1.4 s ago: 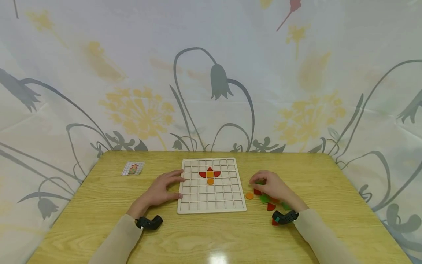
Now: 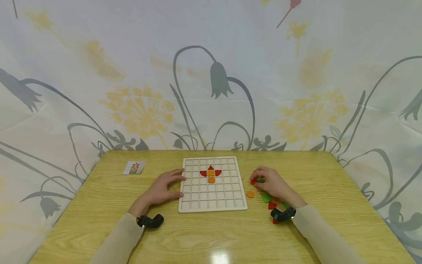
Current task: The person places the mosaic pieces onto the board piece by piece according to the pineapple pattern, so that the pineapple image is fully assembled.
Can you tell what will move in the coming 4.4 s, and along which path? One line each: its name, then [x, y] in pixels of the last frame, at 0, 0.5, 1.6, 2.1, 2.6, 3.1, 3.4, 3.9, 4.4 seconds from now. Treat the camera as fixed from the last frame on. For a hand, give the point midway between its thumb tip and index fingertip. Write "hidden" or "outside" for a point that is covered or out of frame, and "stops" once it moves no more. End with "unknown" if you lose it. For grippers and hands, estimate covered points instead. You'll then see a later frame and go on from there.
red quarter-circle piece: [253, 182] [248, 178] [219, 180] stops
right hand: [253, 183] [247, 178] [219, 178] [220, 177] [231, 171] [261, 174] [280, 182] [289, 188] [287, 192]

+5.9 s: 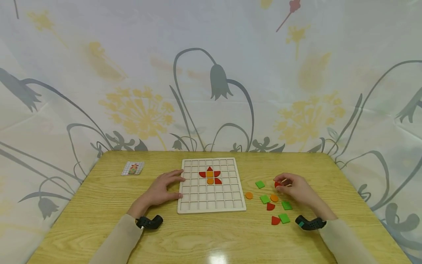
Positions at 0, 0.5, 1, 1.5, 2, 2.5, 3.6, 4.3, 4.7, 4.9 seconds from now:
red quarter-circle piece: [278, 184] [242, 182] [213, 177] [204, 180] stops
right hand: [276, 184] [244, 180] [217, 176] [207, 178] [206, 180] [206, 180] [243, 168] [281, 179] [278, 181] [271, 181]

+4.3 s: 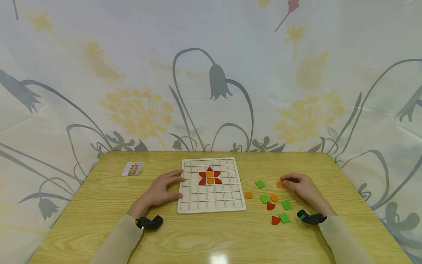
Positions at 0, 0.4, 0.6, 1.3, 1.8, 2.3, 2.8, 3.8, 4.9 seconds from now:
green square piece: [260, 184] [260, 184] [260, 184] [260, 184] [260, 184] [260, 182] [248, 179] [211, 189] [210, 189]
right hand: [281, 179] [278, 181] [271, 180] [263, 182] [263, 182] [262, 179] [250, 179] [214, 190] [213, 190]

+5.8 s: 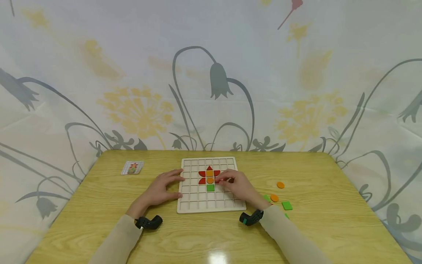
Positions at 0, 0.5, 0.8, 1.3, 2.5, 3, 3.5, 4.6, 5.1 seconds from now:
orange round piece: [280, 185] [280, 185] [280, 185] [280, 185] [283, 180] [274, 176] [248, 180] [219, 188] [219, 188]
right hand: [220, 181] [259, 171] [277, 173] [282, 179] [280, 181] [271, 175] [248, 180] [222, 188] [222, 187]

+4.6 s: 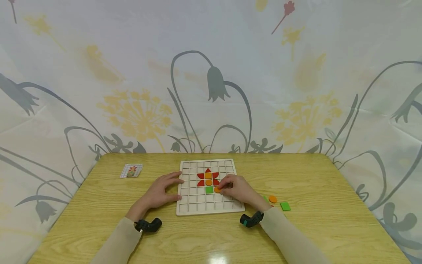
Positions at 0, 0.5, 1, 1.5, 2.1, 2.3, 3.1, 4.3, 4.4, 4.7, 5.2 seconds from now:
orange round piece: [247, 196] [247, 196] [247, 196] [247, 196] [247, 196] [248, 196] [249, 193] [235, 189] [230, 189] [216, 191] [205, 190]
right hand: [221, 190] [221, 189] [231, 184] [247, 185] [248, 193] [249, 194] [250, 193] [237, 187] [231, 188] [218, 191] [207, 190]

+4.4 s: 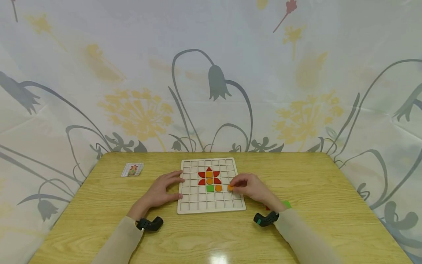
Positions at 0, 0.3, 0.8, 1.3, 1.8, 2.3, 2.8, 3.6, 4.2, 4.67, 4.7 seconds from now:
orange round piece: [231, 188] [217, 190] [206, 189] [203, 189] stops
right hand: [232, 187] [219, 189] [208, 189] [204, 190] [203, 190] [216, 184] [255, 182] [274, 191] [274, 196] [276, 194] [276, 194]

